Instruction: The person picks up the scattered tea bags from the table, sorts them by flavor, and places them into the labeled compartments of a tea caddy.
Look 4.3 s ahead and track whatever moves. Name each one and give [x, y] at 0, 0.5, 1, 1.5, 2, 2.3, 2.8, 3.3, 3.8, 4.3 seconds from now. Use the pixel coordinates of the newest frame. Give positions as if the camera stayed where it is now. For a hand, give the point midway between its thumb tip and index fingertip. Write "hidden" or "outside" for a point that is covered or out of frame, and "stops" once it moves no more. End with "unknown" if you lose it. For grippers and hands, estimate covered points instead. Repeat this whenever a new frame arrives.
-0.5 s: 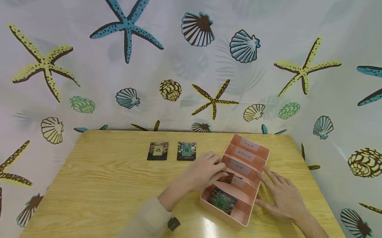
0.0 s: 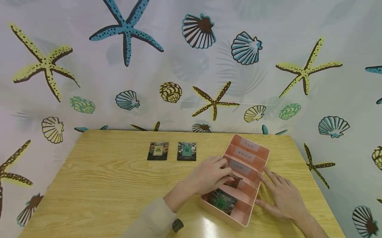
left hand: [218, 172] [216, 174] [215, 176] [212, 170] [203, 158] [196, 152] [188, 146] [182, 145] stops

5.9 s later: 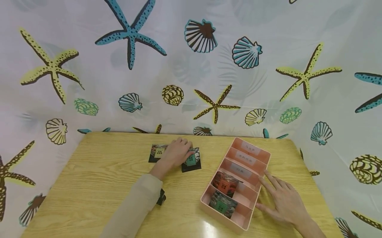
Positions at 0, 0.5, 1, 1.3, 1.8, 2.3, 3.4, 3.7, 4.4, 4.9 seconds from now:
teal tea bag packet: [191, 159] [194, 157] [203, 155] [208, 152] [218, 152] [228, 152] [242, 158] [243, 160] [245, 162] [240, 158]
left hand: [183, 147] [187, 148] [194, 147] [198, 145] [207, 144] [216, 144] [231, 149] [232, 152] [229, 157] [210, 146]

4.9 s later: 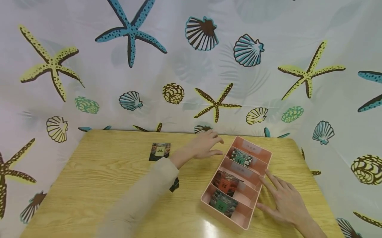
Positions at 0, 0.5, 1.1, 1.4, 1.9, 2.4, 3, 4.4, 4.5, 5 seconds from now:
yellow-label tea bag packet: [159, 151] [159, 151] [159, 151] [162, 152] [161, 154] [163, 154] [180, 150] [233, 139] [236, 139] [245, 142]
left hand: [210, 145] [183, 141] [163, 143] [162, 145] [161, 146] [165, 144] [179, 142] [223, 132] [226, 132] [233, 136]

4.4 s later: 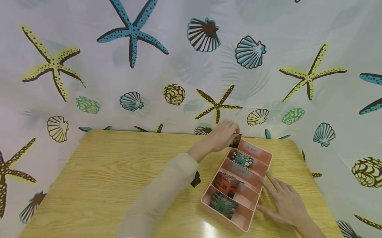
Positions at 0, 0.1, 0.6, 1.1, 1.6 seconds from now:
yellow-label tea bag packet: [234, 141] [237, 140] [246, 144] [252, 151] hidden
left hand: [224, 133] [226, 133] [234, 137] [239, 145] unknown

